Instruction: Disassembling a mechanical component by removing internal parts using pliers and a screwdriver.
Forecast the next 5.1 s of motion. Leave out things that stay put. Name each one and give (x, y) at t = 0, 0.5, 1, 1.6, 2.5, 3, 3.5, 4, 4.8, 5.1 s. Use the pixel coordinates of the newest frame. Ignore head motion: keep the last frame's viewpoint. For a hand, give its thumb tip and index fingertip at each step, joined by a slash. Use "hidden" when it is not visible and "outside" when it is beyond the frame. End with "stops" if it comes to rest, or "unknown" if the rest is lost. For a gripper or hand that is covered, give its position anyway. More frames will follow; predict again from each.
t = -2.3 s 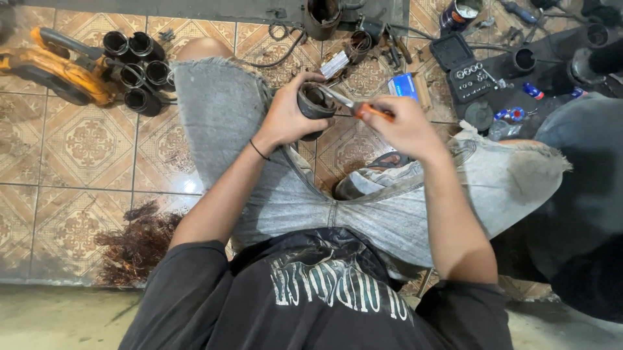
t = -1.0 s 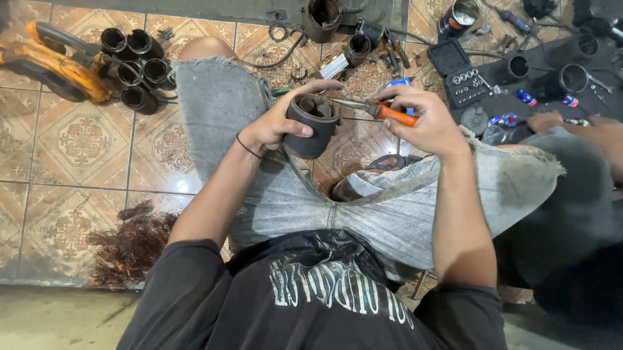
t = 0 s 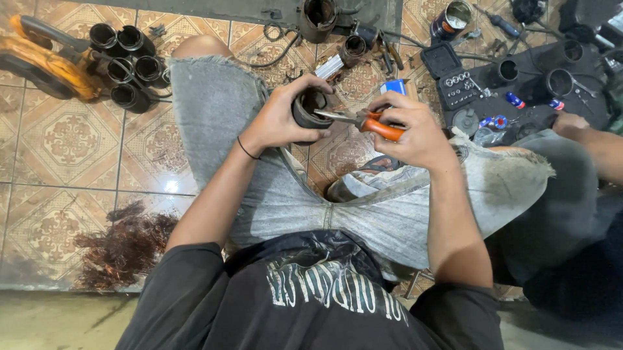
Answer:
dark cylindrical metal stator: (311, 110) (310, 96) (287, 87) (262, 68) (279, 82) (267, 74) (300, 99) (316, 111) (320, 121) (326, 120)
orange-handled needle-nose pliers: (362, 122) (401, 109) (399, 109) (298, 111) (307, 111) (307, 135) (371, 112) (365, 117) (374, 114) (399, 104)
left hand: (330, 135)/(331, 90) (325, 119)/(313, 104) (308, 87)/(292, 70) (246, 45)/(259, 40) (271, 55)/(273, 54) (251, 45)/(264, 52) (319, 114)/(298, 65) (323, 139)/(318, 76) (321, 141)/(331, 77) (328, 148)/(339, 87)
right hand: (374, 134)/(381, 132) (409, 125)/(413, 123) (405, 119)/(401, 112) (315, 116)/(312, 116) (311, 109)/(302, 123) (315, 137)/(318, 156) (382, 125)/(372, 119) (373, 126)/(367, 123) (385, 126)/(385, 131) (414, 111)/(405, 103)

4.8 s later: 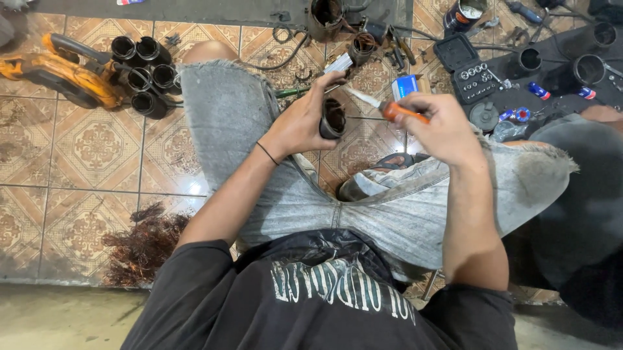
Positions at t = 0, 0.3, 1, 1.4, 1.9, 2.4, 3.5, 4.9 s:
dark cylindrical metal stator: (331, 119) (337, 117) (329, 110) (331, 115) (321, 107) (323, 114) (312, 106) (310, 105)
orange-handled needle-nose pliers: (386, 108) (412, 96) (367, 126) (437, 74) (406, 104) (372, 107) (387, 106) (371, 114)
left hand: (333, 139)/(340, 73) (339, 146)/(348, 83) (331, 141)/(334, 72) (333, 144)/(337, 73) (335, 128)/(323, 60) (334, 136)/(326, 61) (328, 123)/(324, 78) (324, 127)/(327, 92)
right hand: (397, 120)/(397, 125) (429, 103)/(419, 95) (381, 136)/(368, 130) (449, 87)/(441, 74) (413, 114)/(405, 102) (384, 122)/(387, 117) (395, 117)/(402, 120) (382, 126)/(401, 129)

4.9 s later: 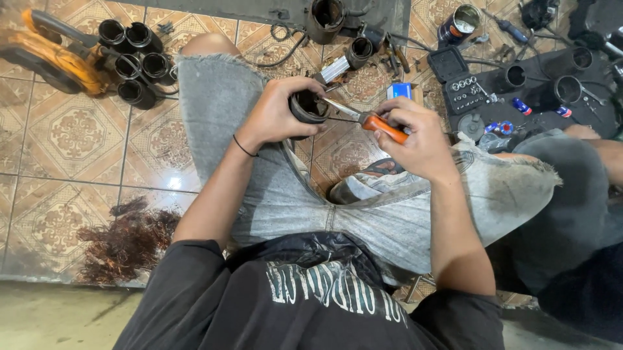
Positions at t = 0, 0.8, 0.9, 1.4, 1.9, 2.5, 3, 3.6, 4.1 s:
dark cylindrical metal stator: (308, 107) (284, 74) (282, 70) (305, 80) (300, 83) (293, 80) (321, 100) (317, 115) (311, 96)
orange-handled needle-nose pliers: (367, 120) (343, 134) (313, 126) (293, 112) (295, 114) (346, 129) (356, 114) (485, 77) (494, 62)
left hand: (320, 129)/(325, 95) (272, 59)/(271, 49) (256, 46)/(264, 45) (266, 47)/(288, 57) (266, 50)/(278, 61) (262, 49)/(276, 50) (330, 119)/(309, 63) (313, 139)/(319, 70) (324, 119)/(307, 56)
right hand: (376, 132)/(394, 135) (360, 134)/(352, 141) (336, 126)/(325, 135) (319, 111)/(309, 117) (315, 113)/(304, 121) (362, 135)/(363, 146) (371, 124)/(365, 120) (512, 71)/(500, 66) (495, 74)/(491, 69)

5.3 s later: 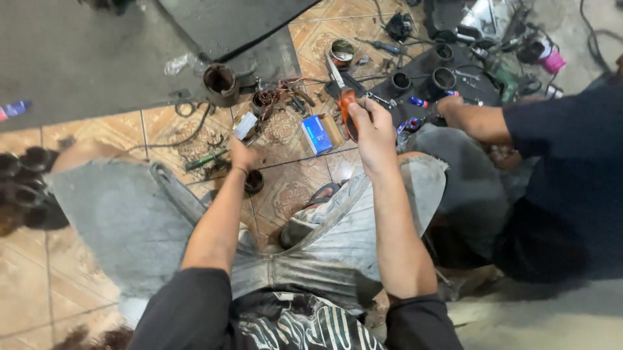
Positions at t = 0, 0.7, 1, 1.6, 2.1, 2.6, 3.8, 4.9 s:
orange-handled needle-nose pliers: (346, 96) (354, 93) (398, 94) (356, 132) (326, 159) stops
bundle of thin copper wire: (276, 99) (263, 94) (257, 66) outside (297, 52) (298, 83) (279, 76) (275, 66)
left hand: (260, 142)/(241, 132) (270, 82)/(259, 101) outside outside/(250, 6) (296, 56)/(289, 58) (286, 102)/(280, 99) (256, 74)/(253, 79) (271, 71)/(273, 48)
right hand: (354, 104)/(347, 109) (366, 98)/(357, 99) (412, 103)/(398, 94) (393, 112)/(389, 121) (370, 72)/outside (298, 120)/(285, 70) (308, 81)/(294, 77) (292, 78)/(287, 72)

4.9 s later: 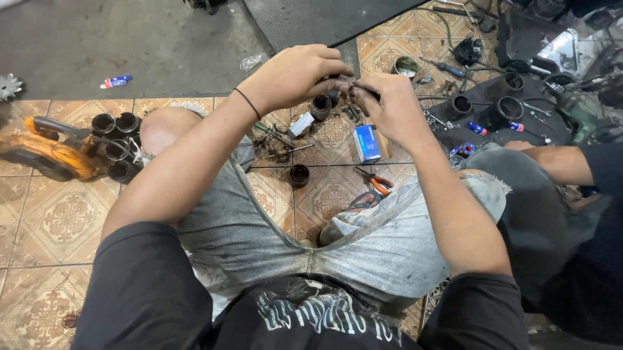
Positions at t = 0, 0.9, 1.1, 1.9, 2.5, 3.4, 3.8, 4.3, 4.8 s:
bundle of thin copper wire: (348, 84) (356, 71) (373, 66) (371, 66) (361, 57) (447, 19) (423, 22) (412, 31) (405, 33)
left hand: (344, 87)/(349, 69) (353, 72)/(346, 69) (349, 39)/(350, 2) (350, 71)/(345, 63) (357, 47)/(346, 41) outside (410, 7)/(417, 0) (411, 24)/(411, 9) (414, 19)/(412, 2)
right hand: (360, 96)/(357, 90) (364, 78)/(359, 71) (382, 57)/(375, 61) (390, 64)/(380, 65) (373, 74)/(368, 78) (459, 28)/(450, 29) (417, 40)/(409, 35) (404, 49)/(397, 43) (409, 43)/(395, 39)

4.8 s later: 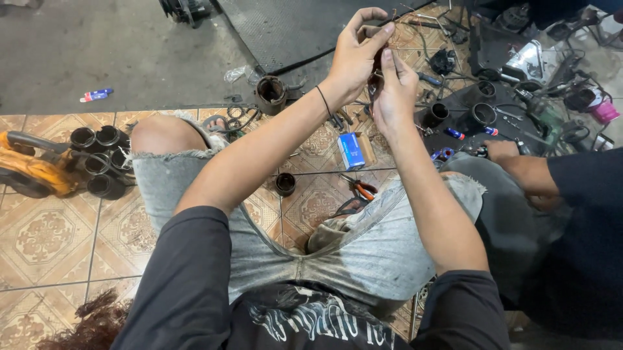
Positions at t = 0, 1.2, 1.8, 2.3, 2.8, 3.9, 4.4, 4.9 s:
bundle of thin copper wire: (384, 45) (365, 35) (410, 31) (448, 21) (382, 59) (372, 64) (353, 94) (348, 98)
left hand: (391, 32)/(388, 17) (370, 13)/(369, 11) (390, 39)/(380, 10) (385, 69)/(388, 79) (367, 59)/(359, 52) (360, 46)/(380, 40) (338, 90)/(350, 94) (332, 94)/(327, 94)
right hand: (387, 53)/(375, 50) (363, 59)/(358, 52) (396, 42)/(388, 38) (431, 36)/(423, 35) (391, 81)/(388, 80) (377, 80)/(366, 79) (367, 110)/(357, 107) (362, 107)/(355, 103)

